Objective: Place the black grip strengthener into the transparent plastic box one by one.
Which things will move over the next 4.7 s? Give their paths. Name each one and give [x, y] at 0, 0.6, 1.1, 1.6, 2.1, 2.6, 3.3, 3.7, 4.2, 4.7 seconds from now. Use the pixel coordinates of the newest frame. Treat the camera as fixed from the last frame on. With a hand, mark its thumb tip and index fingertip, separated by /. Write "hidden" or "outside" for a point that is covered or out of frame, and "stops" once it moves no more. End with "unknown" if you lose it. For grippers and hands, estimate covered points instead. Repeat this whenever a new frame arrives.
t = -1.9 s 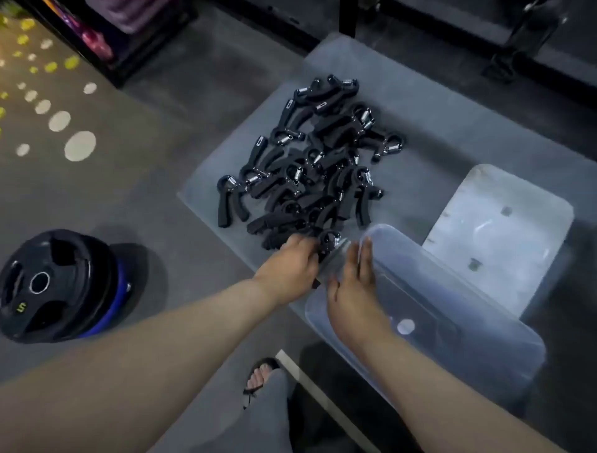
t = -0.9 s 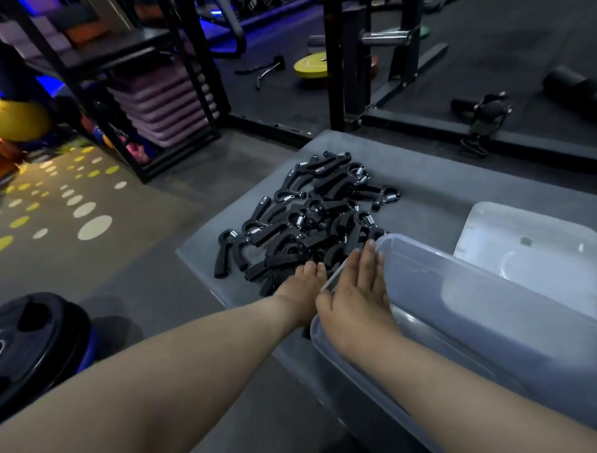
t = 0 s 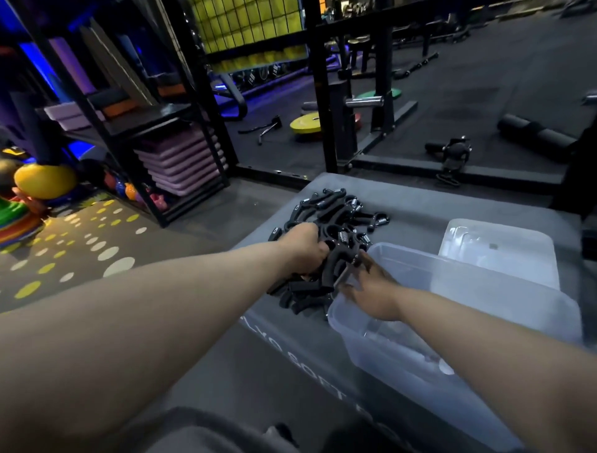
black grip strengthener: [336, 259] [373, 249] [413, 325] [387, 329] stops
black grip strengthener: hidden hidden hidden hidden hidden hidden hidden [311, 241] [353, 226] [403, 238]
left hand: [322, 242]/[314, 249] [368, 246]/[371, 250] [367, 262]/[378, 251] [365, 264]/[374, 247] [365, 266]/[374, 251] [328, 271]/[330, 277] [326, 258]/[314, 257] [308, 236]/[299, 244] [334, 231]/[341, 240] [361, 269]/[359, 274]
right hand: [338, 283]/[344, 258] [368, 249]/[357, 252] [407, 321]/[409, 333] [404, 323]/[409, 324] [391, 344]/[396, 351] [345, 261]/[358, 238] [339, 267]/[352, 247] [339, 268]/[352, 244] [350, 243]/[344, 239] [407, 248]/[403, 252]

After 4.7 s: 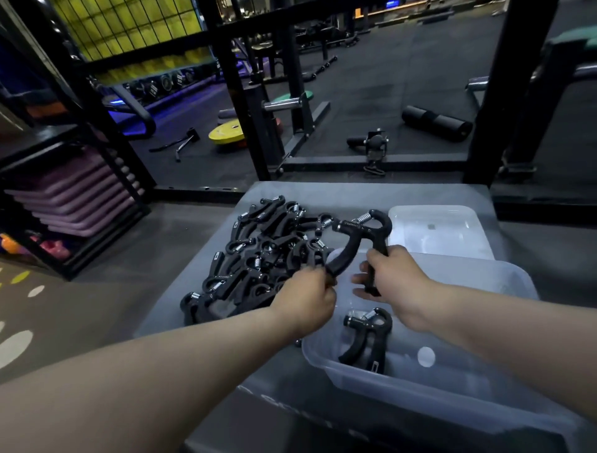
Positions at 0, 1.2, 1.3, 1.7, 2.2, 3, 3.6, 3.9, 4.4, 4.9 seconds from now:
black grip strengthener: [362, 241] [413, 339] [417, 346] [414, 351] stops
black grip strengthener: hidden hidden hidden hidden hidden hidden hidden hidden [284, 246] [285, 220]
left hand: [326, 285]/[324, 290] [323, 298]/[327, 259] [324, 297]/[327, 257] [323, 299]/[327, 257] [325, 296]/[318, 270] [313, 294]/[318, 293] [290, 307]/[298, 295] [265, 282]/[263, 282] [286, 243]/[279, 238] [263, 207]/[270, 207]

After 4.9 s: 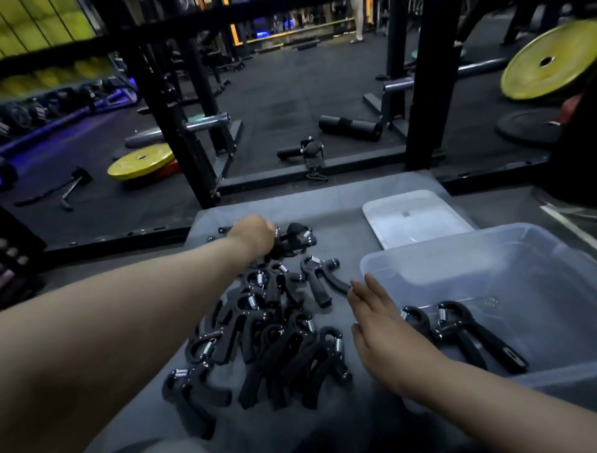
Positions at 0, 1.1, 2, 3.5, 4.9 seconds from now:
black grip strengthener: [285, 240] [494, 298] [424, 342] [421, 344] hidden
left hand: [256, 230]/[260, 230] [400, 307]/[404, 273] [400, 305]/[404, 283] [396, 308]/[385, 268] unknown
right hand: [353, 316]/[348, 279] [502, 303]/[509, 303] [440, 358]/[445, 350] [401, 294]/[404, 286] unknown

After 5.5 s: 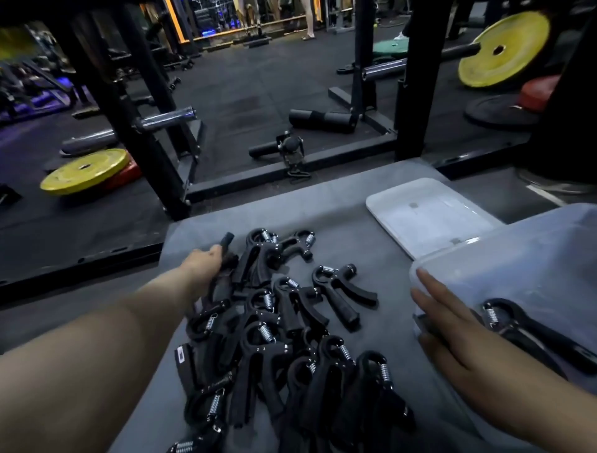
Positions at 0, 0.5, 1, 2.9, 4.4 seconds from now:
black grip strengthener: [222, 257] [312, 232] [446, 250] [519, 332] [526, 332]
left hand: [219, 246]/[211, 266] [304, 214]/[318, 235] [451, 250]/[488, 271] [469, 326]/[466, 298] [269, 270]/[260, 267]
right hand: [414, 334]/[400, 285] [423, 330]/[410, 286] [465, 282]/[440, 282] [565, 353]/[563, 348] [422, 308]/[419, 250]

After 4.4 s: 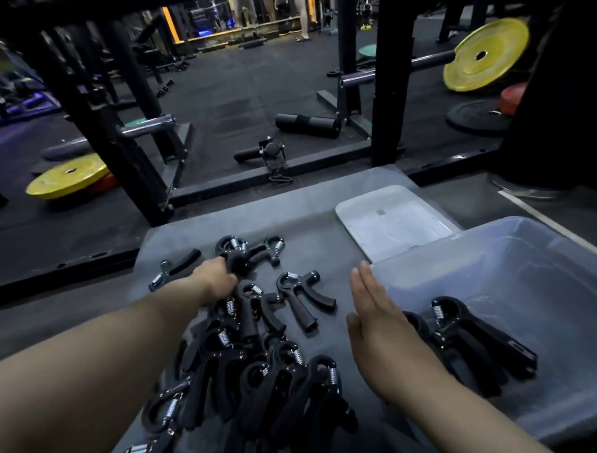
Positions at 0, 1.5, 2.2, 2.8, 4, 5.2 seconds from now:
black grip strengthener: [233, 266] [311, 247] [498, 303] [429, 352] [423, 354] [426, 339]
left hand: [232, 278]/[225, 274] [313, 244]/[296, 257] [430, 328]/[444, 279] [398, 322]/[391, 286] [395, 323]/[390, 289] [315, 300]/[307, 304]
right hand: [356, 317]/[356, 262] [356, 323]/[354, 271] [479, 299]/[473, 307] [425, 339]/[432, 341] [445, 383]/[439, 358] [362, 311]/[356, 258]

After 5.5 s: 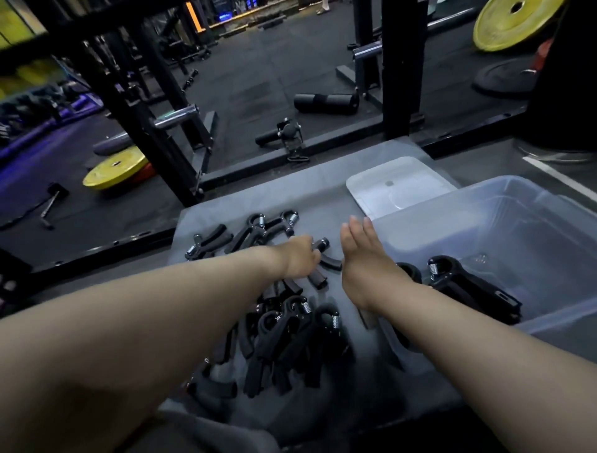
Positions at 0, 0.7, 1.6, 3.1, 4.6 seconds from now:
black grip strengthener: [247, 234] [247, 234] [253, 233] [406, 221] [458, 284]
left hand: [316, 251]/[308, 255] [243, 270]/[241, 266] [257, 255]/[248, 257] [386, 217]/[395, 236] [377, 267]/[396, 246]
right hand: [352, 264]/[349, 220] [344, 271]/[344, 225] [346, 276]/[341, 228] [400, 212]/[388, 218] [465, 277]/[462, 272]

